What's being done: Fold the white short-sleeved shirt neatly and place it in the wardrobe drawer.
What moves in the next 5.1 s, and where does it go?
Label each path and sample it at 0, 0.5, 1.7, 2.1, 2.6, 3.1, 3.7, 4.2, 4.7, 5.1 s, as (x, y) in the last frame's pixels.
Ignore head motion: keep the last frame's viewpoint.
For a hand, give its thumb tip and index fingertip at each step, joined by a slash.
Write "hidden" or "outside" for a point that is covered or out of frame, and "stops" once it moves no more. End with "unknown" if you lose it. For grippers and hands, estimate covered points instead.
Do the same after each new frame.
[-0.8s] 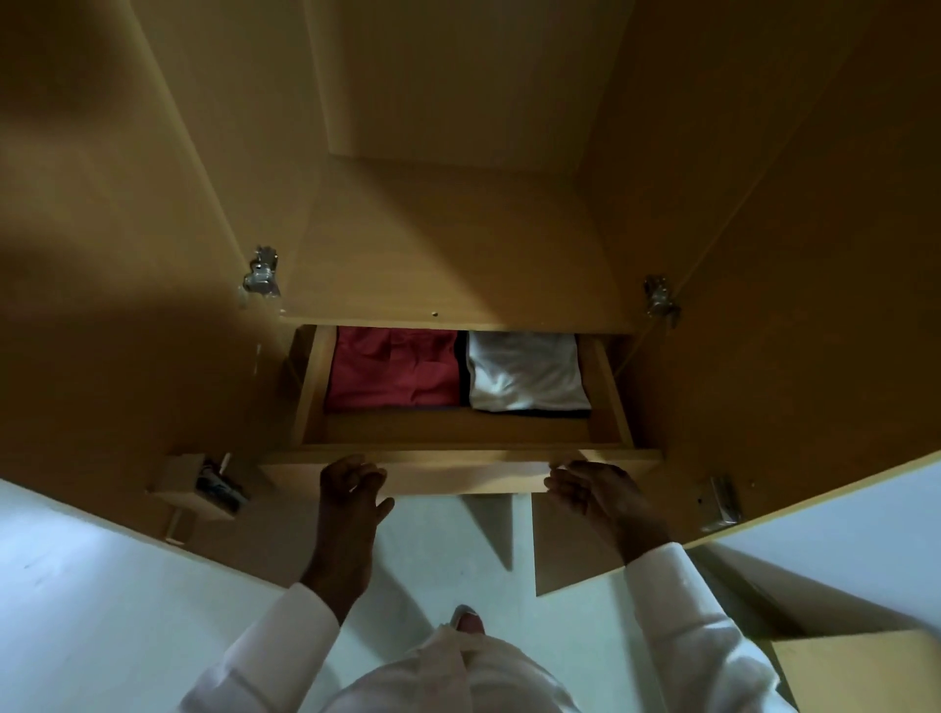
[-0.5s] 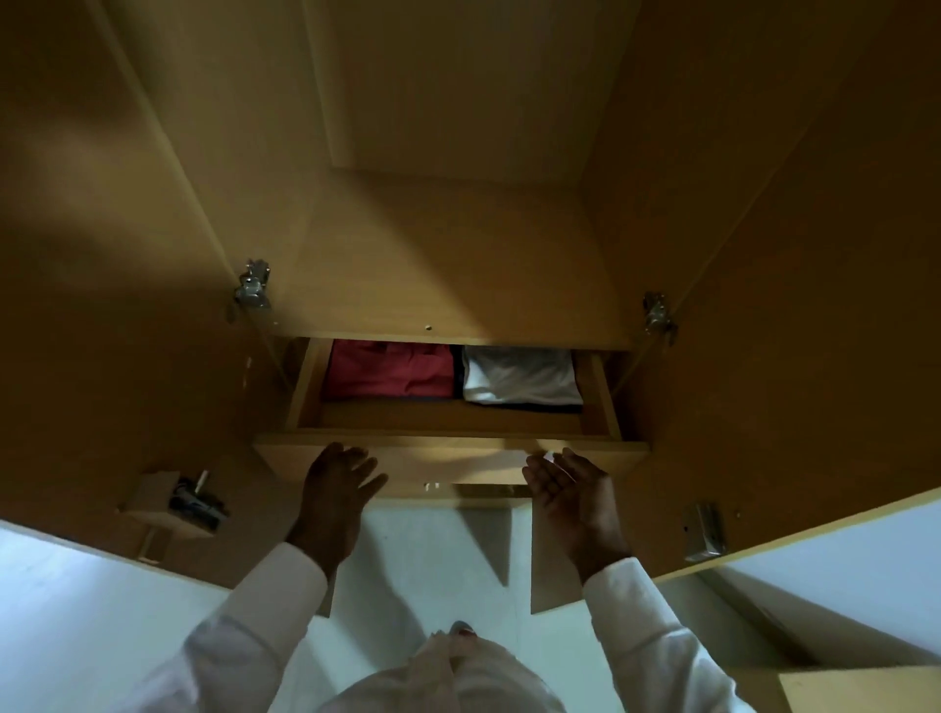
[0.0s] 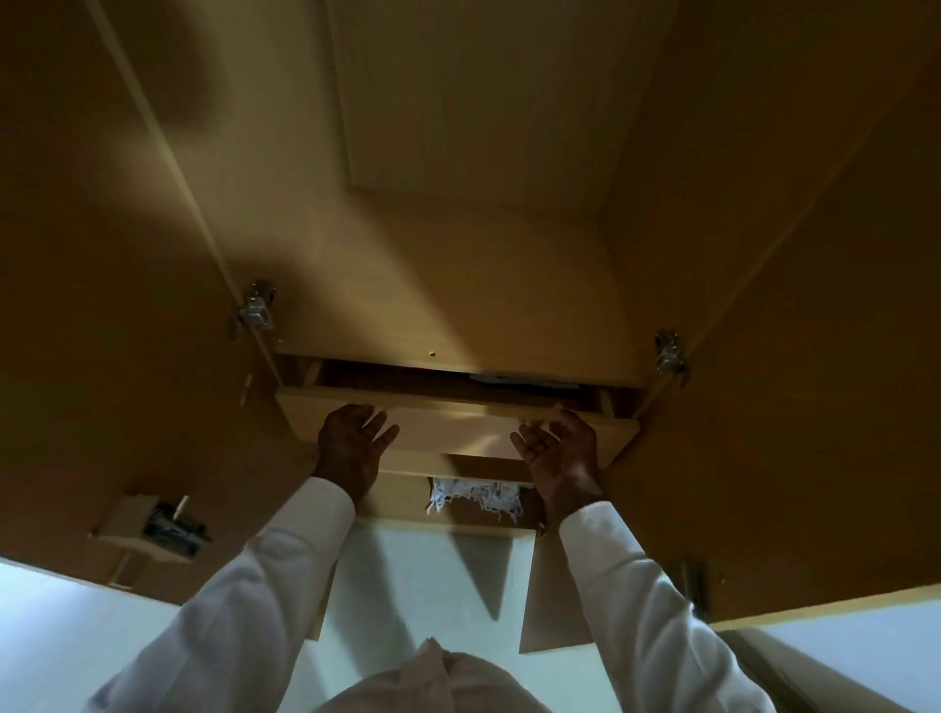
wooden wardrobe drawer: (456, 429) (454, 376) (254, 482) (254, 482) (254, 482) (254, 482) (254, 482) (254, 482) (254, 482) hidden
wooden wardrobe door with keyhole and sticker: (809, 397) (809, 397) (824, 438) (793, 391) (672, 290) (635, 243) (526, 317) stops
plain wooden wardrobe door: (103, 368) (103, 368) (103, 368) (103, 368) (103, 368) (103, 368) (103, 368) (49, 331) (130, 303) (258, 253)
left hand: (364, 415)/(371, 408) (374, 367)/(380, 361) (615, 566)/(627, 540) (684, 569)/(671, 488) (541, 433)/(522, 430) (495, 295)/(497, 290) (364, 442)/(384, 429) outside outside/(64, 481) (248, 401)/(288, 445)
right hand: (548, 411)/(545, 414) (560, 354)/(538, 367) (756, 616)/(736, 596) (767, 573)/(733, 556) (582, 419)/(576, 415) (510, 295)/(510, 307) (413, 372)/(446, 344) (41, 603)/(27, 607) (61, 607)/(79, 541) (340, 466)/(339, 450)

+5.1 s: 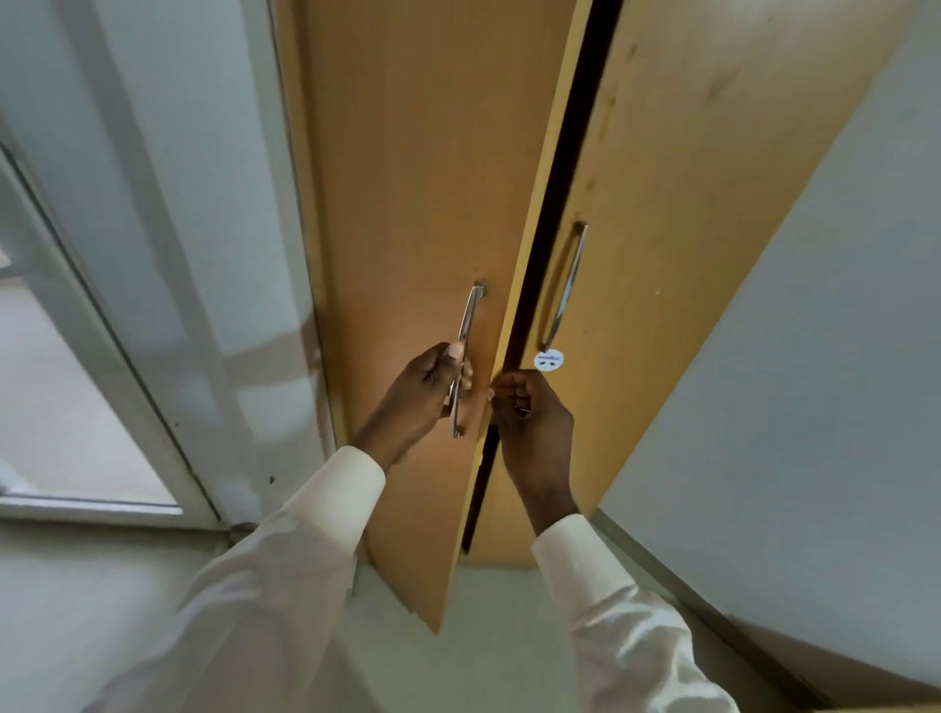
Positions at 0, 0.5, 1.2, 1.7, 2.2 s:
wooden wardrobe door with keyhole and sticker: (654, 265) (654, 265) (702, 245) (685, 241) (662, 241)
plain wooden wardrobe door: (426, 272) (444, 239) (449, 241) (436, 237) (436, 236)
left hand: (461, 343)/(472, 377) (521, 307)/(524, 340) (526, 301)/(530, 326) (530, 276)/(532, 299) (530, 276)/(532, 293)
right hand: (497, 395)/(498, 383) (586, 294)/(593, 287) (589, 312)/(589, 318) (575, 299)/(574, 303) (562, 283)/(561, 284)

